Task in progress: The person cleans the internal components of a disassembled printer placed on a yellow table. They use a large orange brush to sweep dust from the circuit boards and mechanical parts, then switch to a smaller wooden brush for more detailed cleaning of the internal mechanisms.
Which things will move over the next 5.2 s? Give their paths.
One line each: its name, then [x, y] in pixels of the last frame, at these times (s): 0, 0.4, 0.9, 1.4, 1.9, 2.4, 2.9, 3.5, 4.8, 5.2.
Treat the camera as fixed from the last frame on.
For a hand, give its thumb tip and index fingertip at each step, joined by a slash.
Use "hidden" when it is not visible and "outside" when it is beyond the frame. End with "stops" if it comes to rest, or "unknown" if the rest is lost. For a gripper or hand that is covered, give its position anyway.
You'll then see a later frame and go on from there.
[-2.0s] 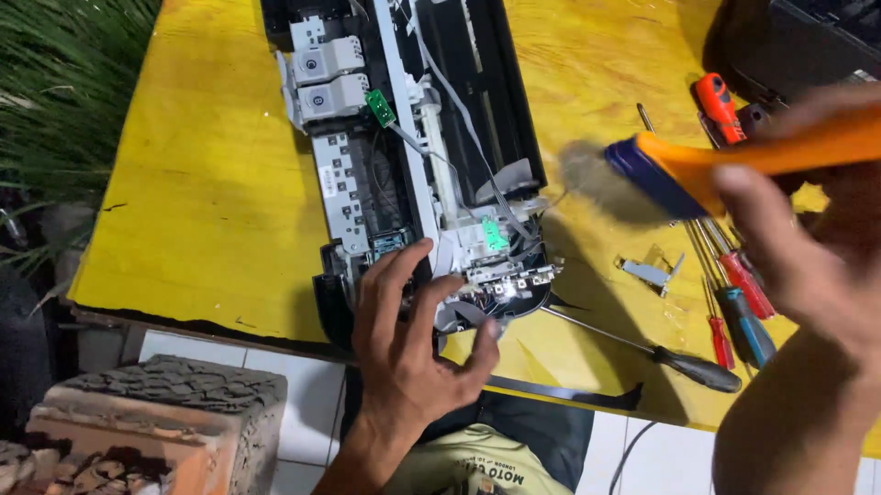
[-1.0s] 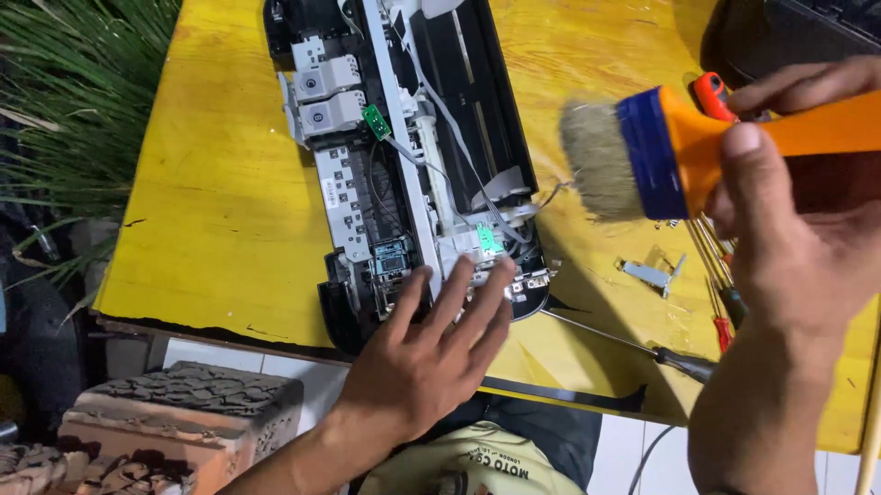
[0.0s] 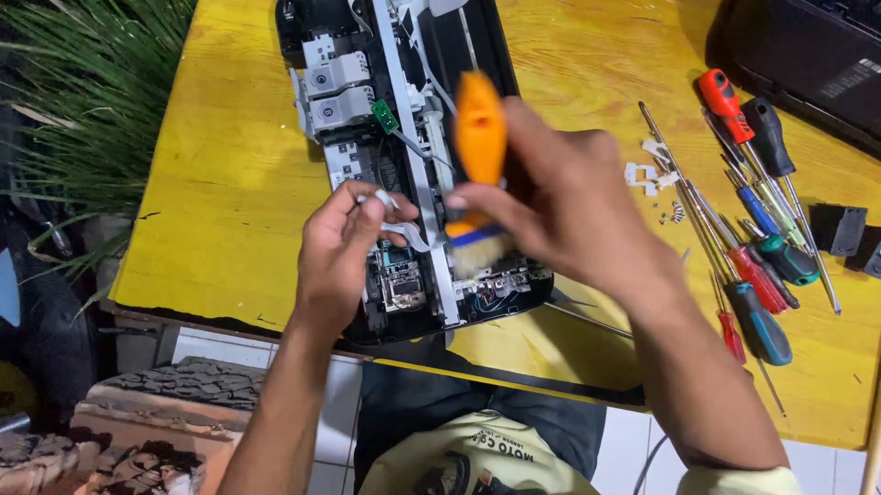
large orange brush: [478, 179] [466, 174] [531, 157] [469, 88] [409, 126] [571, 108] [584, 191] [606, 186] outside outside
white ribbon cable: [403, 232] [394, 249] [409, 263] [412, 266] [416, 267] stops
small green circuit board on a grey cable: [385, 115] [385, 115] [385, 115] [385, 115] [382, 125] [563, 67] [600, 106] [517, 93] stops
left hand: [381, 203]/[395, 206] [346, 217]/[366, 226] [373, 257]/[375, 247] [381, 274]/[385, 269] [393, 278]/[386, 273] [392, 276]/[388, 272] [395, 274]/[392, 269] [392, 273]/[391, 269] [394, 278]/[389, 278] [394, 278]/[390, 278]
right hand: [444, 203]/[469, 147] [434, 197]/[473, 126] [511, 129]/[566, 116] [461, 21]/outside [425, 166]/[452, 152] [521, 136]/[564, 126] [553, 164]/[612, 85] [576, 97]/[588, 73] outside outside

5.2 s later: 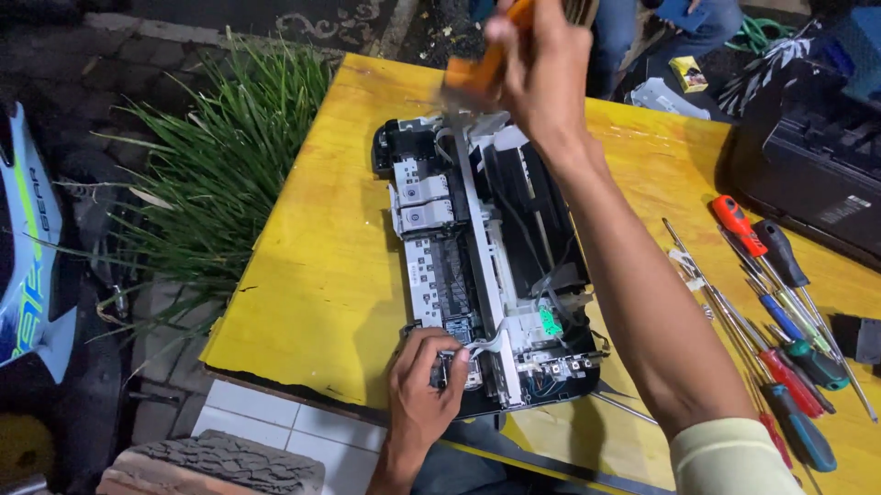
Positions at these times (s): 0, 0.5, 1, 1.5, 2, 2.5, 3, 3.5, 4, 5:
large orange brush: [491, 62] [471, 67] [459, 106] [465, 94] [480, 226] [534, 293] [595, 294] [582, 307] [627, 354] outside
right hand: [497, 18]/[505, 11] [467, 8]/[480, 5] [453, 57]/[457, 66] [473, 47]/[465, 50] [485, 202]/[478, 203] [548, 272]/[534, 259] [658, 286]/[665, 267] [611, 275]/[606, 266] [686, 308]/[681, 293] outside

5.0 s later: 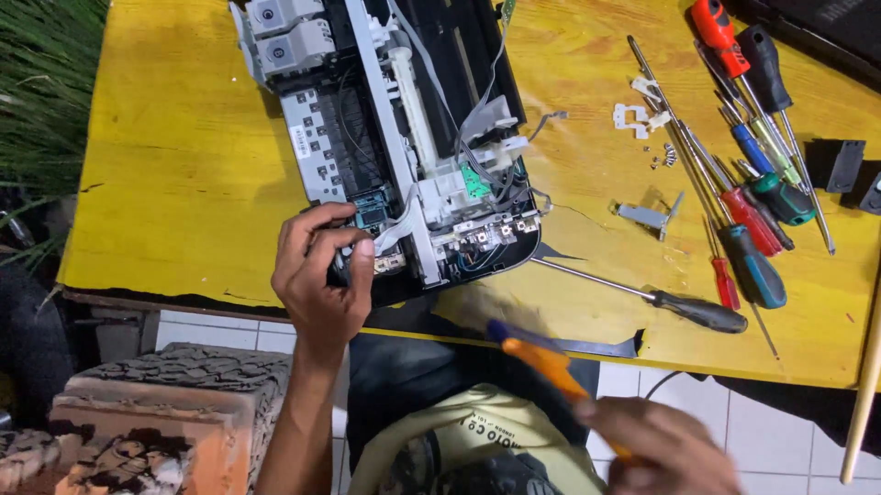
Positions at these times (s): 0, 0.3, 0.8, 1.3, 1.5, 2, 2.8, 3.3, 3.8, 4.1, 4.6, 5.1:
large orange brush: [553, 368] [565, 377] [600, 349] [551, 323] [615, 341] [636, 289] [585, 293] [631, 283] [673, 267] [563, 270] [693, 232] [671, 313]
right hand: [613, 451]/[575, 411] [577, 434]/[565, 440] [637, 433]/[618, 441] [550, 389]/[556, 395] [655, 396]/[628, 410] [707, 332]/[685, 349] [621, 292]/[598, 326] [653, 292]/[626, 287] [755, 304]/[727, 306] [615, 295]/[572, 285] [805, 205]/[793, 199] [786, 270]/[782, 274]

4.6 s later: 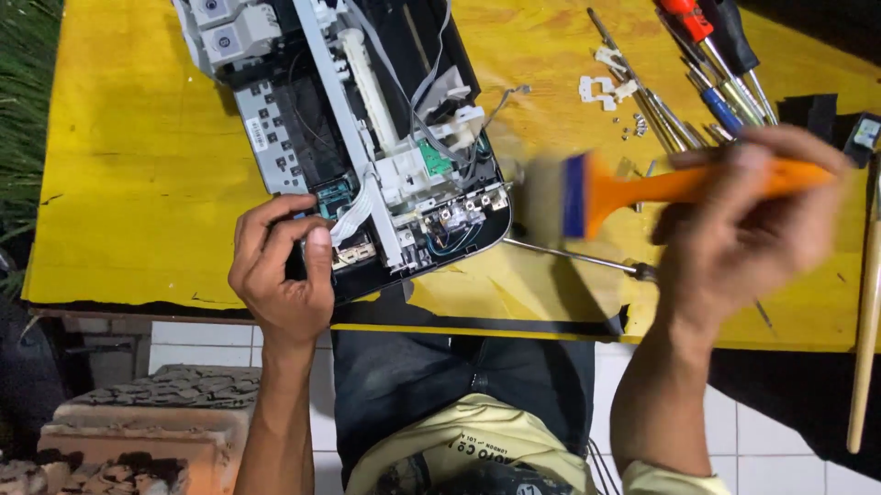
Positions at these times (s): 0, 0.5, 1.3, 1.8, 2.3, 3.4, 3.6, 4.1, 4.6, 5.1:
large orange brush: [654, 188] [642, 278] [619, 239] [631, 226] [680, 229] [558, 297] [588, 284] [527, 340] [568, 314] [566, 289]
right hand: [760, 145]/[749, 142] [753, 220]/[750, 224] [729, 201]/[721, 206] [701, 225]/[746, 233] [758, 244]/[793, 259] [600, 328]/[615, 340] [620, 351]/[647, 352] [566, 360]/[581, 378] [622, 352]/[641, 373] [616, 317]/[596, 366]

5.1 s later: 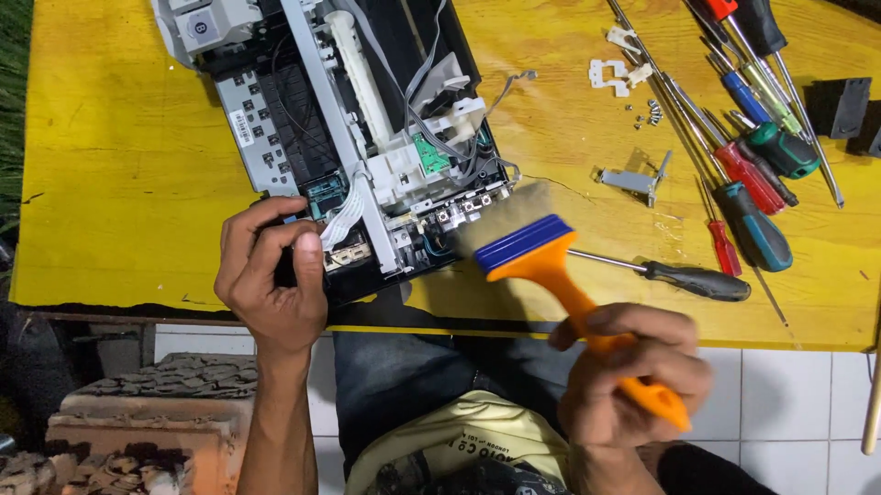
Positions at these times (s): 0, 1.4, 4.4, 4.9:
large orange brush: [571, 298] [546, 341] [764, 143] [764, 143]
long thin wooden brush: [874, 392] hidden outside outside
white ribbon cable: [344, 216] [339, 222] [402, 227] [402, 227]
left hand: [306, 233]/[317, 227] [277, 244]/[306, 239] unknown
right hand: [625, 333]/[601, 380] [663, 373]/[687, 381] outside outside

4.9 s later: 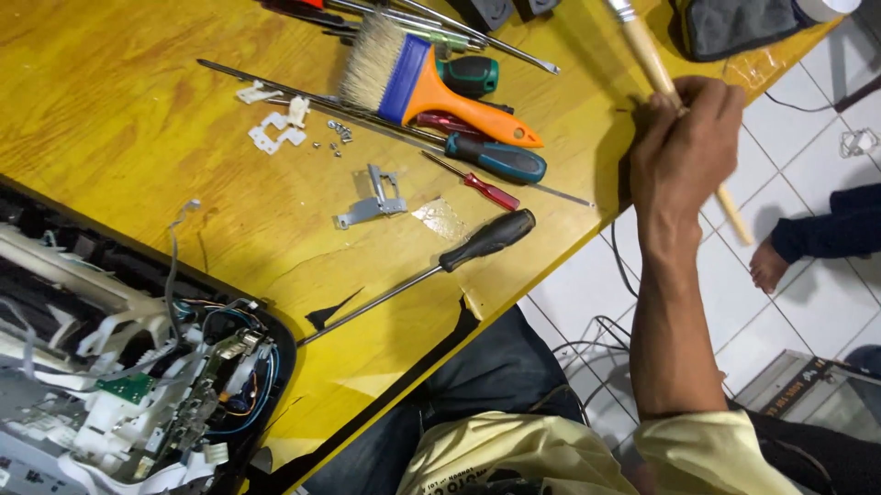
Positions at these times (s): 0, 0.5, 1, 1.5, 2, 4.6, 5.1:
long thin wooden brush: [674, 103] [522, 145] [566, 127] [495, 102] [367, 241] outside outside
right hand: [663, 95]/[675, 96] [517, 154]/[525, 133] [580, 211]/[580, 191] [593, 123]/[569, 87] [378, 297]/[380, 279] outside outside

